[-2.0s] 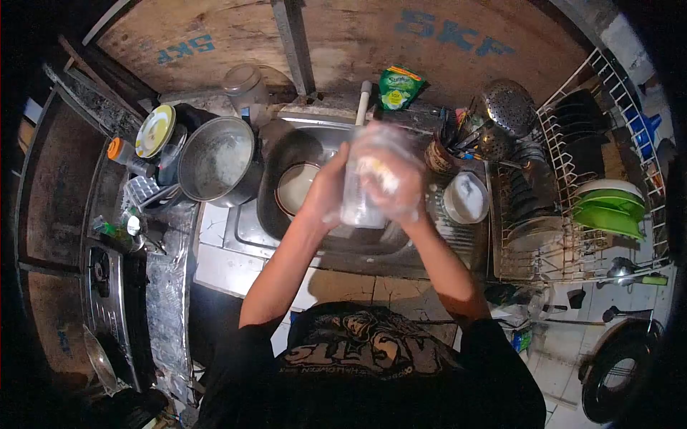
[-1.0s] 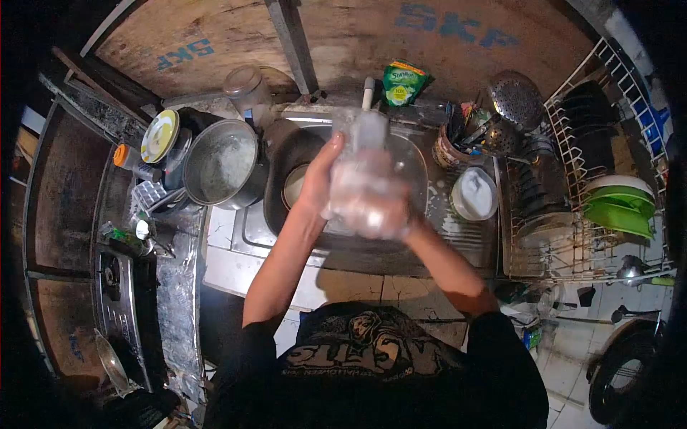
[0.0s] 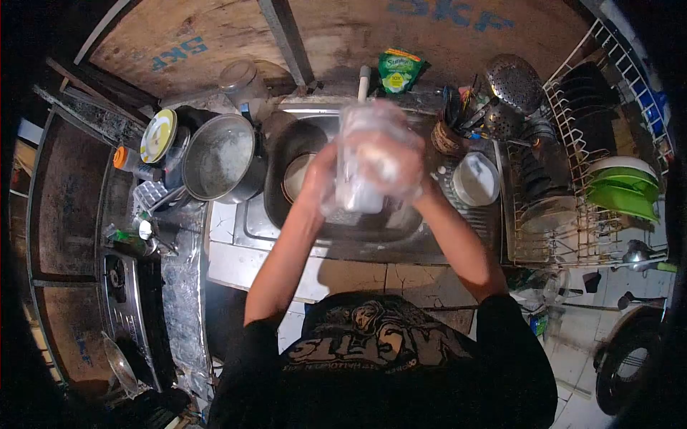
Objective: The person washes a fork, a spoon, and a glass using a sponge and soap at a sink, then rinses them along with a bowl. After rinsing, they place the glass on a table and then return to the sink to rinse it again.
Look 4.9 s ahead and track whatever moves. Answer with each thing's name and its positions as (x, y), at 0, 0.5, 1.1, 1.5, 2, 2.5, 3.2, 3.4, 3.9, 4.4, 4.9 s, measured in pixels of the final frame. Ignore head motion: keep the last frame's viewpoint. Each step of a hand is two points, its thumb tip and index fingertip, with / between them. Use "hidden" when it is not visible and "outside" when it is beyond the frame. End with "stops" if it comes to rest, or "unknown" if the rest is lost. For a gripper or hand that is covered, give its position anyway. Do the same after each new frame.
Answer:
clear glass with red mark: (362, 159) (347, 152) (360, 146) (339, 121) (301, 143) (348, 192) (339, 189) (341, 181) (375, 153) (349, 176) (348, 172)
yellow and green sponge: (380, 163) (370, 138) (388, 110) (359, 178) (374, 197) (473, 170) (478, 184) stops
left hand: (331, 135)/(358, 137) (310, 126)/(349, 116) (322, 119)/(351, 112) (354, 123)/(322, 94) (318, 155)/(288, 137) (345, 174)/(344, 174) (324, 170)/(340, 169) (326, 165)/(337, 164) (363, 150)/(370, 148) (337, 162)/(344, 159) (332, 157)/(348, 156)
right hand: (354, 173)/(347, 150) (360, 140)/(354, 117) (380, 121)/(374, 103) (377, 160)/(360, 158) (393, 182)/(376, 180) (462, 164)/(467, 162) (339, 164)/(338, 158) (340, 164)/(342, 158) (369, 155)/(386, 137) (352, 169)/(358, 157) (351, 162)/(348, 157)

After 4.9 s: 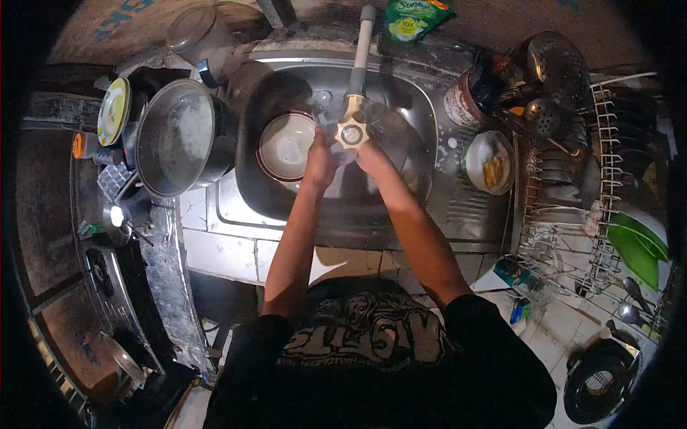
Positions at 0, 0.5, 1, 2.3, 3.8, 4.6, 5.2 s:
clear glass with red mark: (340, 145) (352, 156) (353, 149) (344, 157) (343, 153) (342, 149) (342, 159)
left hand: (320, 127)/(341, 124) (341, 150)/(344, 140) (326, 178)/(308, 147) (331, 189)/(318, 162) (337, 189)/(313, 152) (337, 194)/(318, 156) (335, 196)/(317, 159)
right hand: (345, 132)/(340, 123) (358, 139)/(357, 120) (351, 172)/(359, 130) (343, 176)/(353, 146) (343, 171)/(350, 141) (344, 167)/(353, 142) (341, 170)/(356, 147)

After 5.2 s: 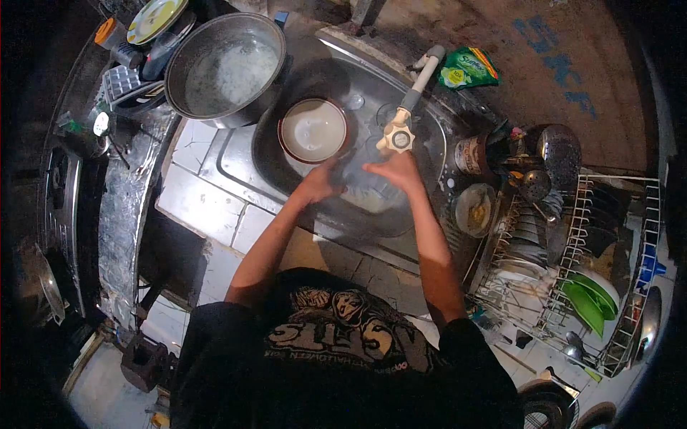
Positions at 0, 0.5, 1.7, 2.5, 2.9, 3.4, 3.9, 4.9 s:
clear glass with red mark: (365, 159) (357, 169) (351, 160) (375, 195) (417, 266) (290, 395) (265, 424) hidden
left hand: (343, 190)/(339, 151) (346, 192)/(343, 161) (351, 162)/(329, 114) (279, 185)/(253, 135) (306, 218)/(319, 188) (352, 363)/(371, 355) (311, 359)/(324, 359) (311, 360)/(320, 357)
right hand: (366, 167)/(382, 154) (378, 162)/(377, 154) (371, 188)/(376, 174) (374, 207)/(400, 169) (411, 281)/(451, 281) (284, 402)/(282, 401) (266, 423)/(261, 428) (265, 401)/(258, 403)

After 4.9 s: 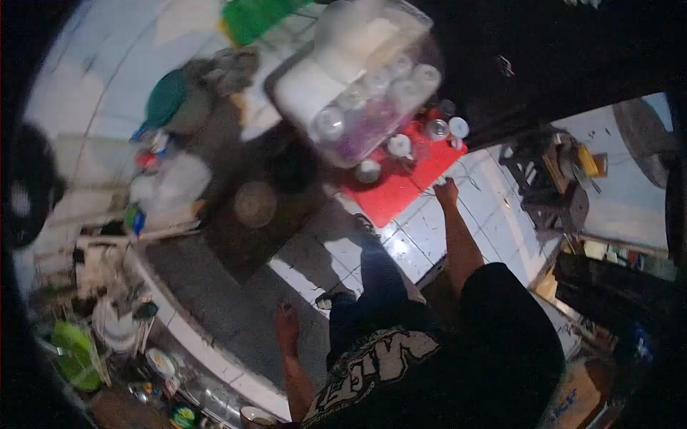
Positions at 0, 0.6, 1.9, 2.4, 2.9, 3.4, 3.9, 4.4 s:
clear glass: hidden hidden (230, 421) outside (235, 418) (230, 416) (252, 428) (254, 427)
left hand: (294, 314)/(286, 303) (262, 424)/(256, 420) outside (241, 426)/outside (235, 419)/(232, 411) (231, 423)/(228, 415) outside outside/(246, 427)
right hand: (430, 183)/(444, 177) (247, 400)/(250, 395) (232, 423)/(222, 423) outside/(226, 428) (226, 423)/(227, 416) (214, 412)/(217, 409) (167, 355)/(155, 352) (152, 377)/(152, 373)

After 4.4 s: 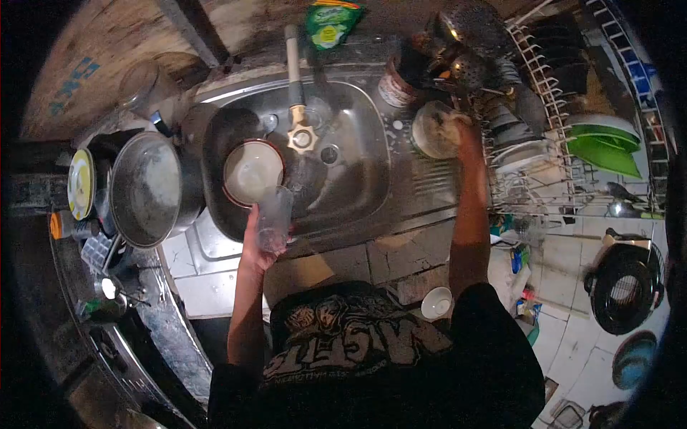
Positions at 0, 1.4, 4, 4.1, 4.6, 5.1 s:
clear glass: (275, 220) (300, 238) (277, 236) (270, 229) (262, 229) (252, 198)
yellow and green sponge: (449, 129) hidden (321, 185) (312, 184) (271, 215) (270, 206)
left hand: (254, 205)/(283, 210) (320, 240)/(332, 217) (292, 242)/(298, 188) (262, 214)/(277, 180) (218, 186)/(266, 168) (205, 163)/(257, 153)
right hand: (454, 117)/(451, 115) (320, 236)/(313, 229) (335, 193)/(314, 180) (324, 196)/(301, 174) (261, 232)/(248, 231) (259, 219)/(247, 220)

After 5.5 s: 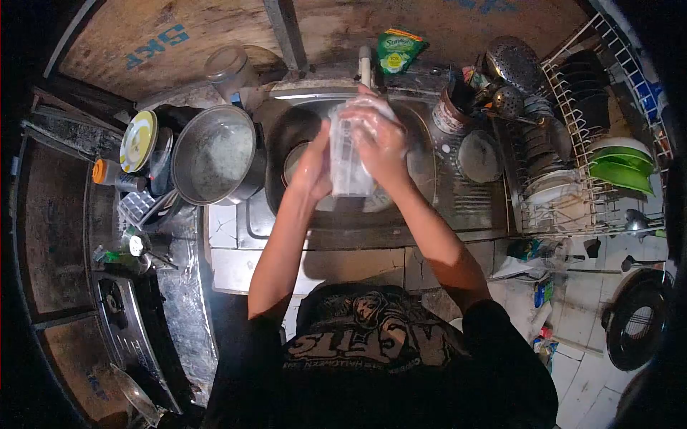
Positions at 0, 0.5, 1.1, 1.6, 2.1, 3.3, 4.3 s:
clear glass: (350, 152) (331, 142) (335, 133) (355, 145) (331, 130) (319, 113) (328, 181)
yellow and green sponge: (367, 113) (348, 139) (348, 160) (369, 109) (355, 138) (347, 153) (465, 164)
left hand: (316, 119)/(353, 119) (303, 115)/(339, 113) (310, 104)/(340, 111) (322, 111)/(354, 113) (303, 112)/(334, 106) (325, 96)/(290, 80) (329, 163)/(319, 156)
right hand: (353, 131)/(342, 121) (342, 143)/(331, 137) (335, 165)/(324, 159) (350, 131)/(342, 127) (340, 151)/(334, 146) (344, 125)/(330, 125) (454, 156)/(459, 153)

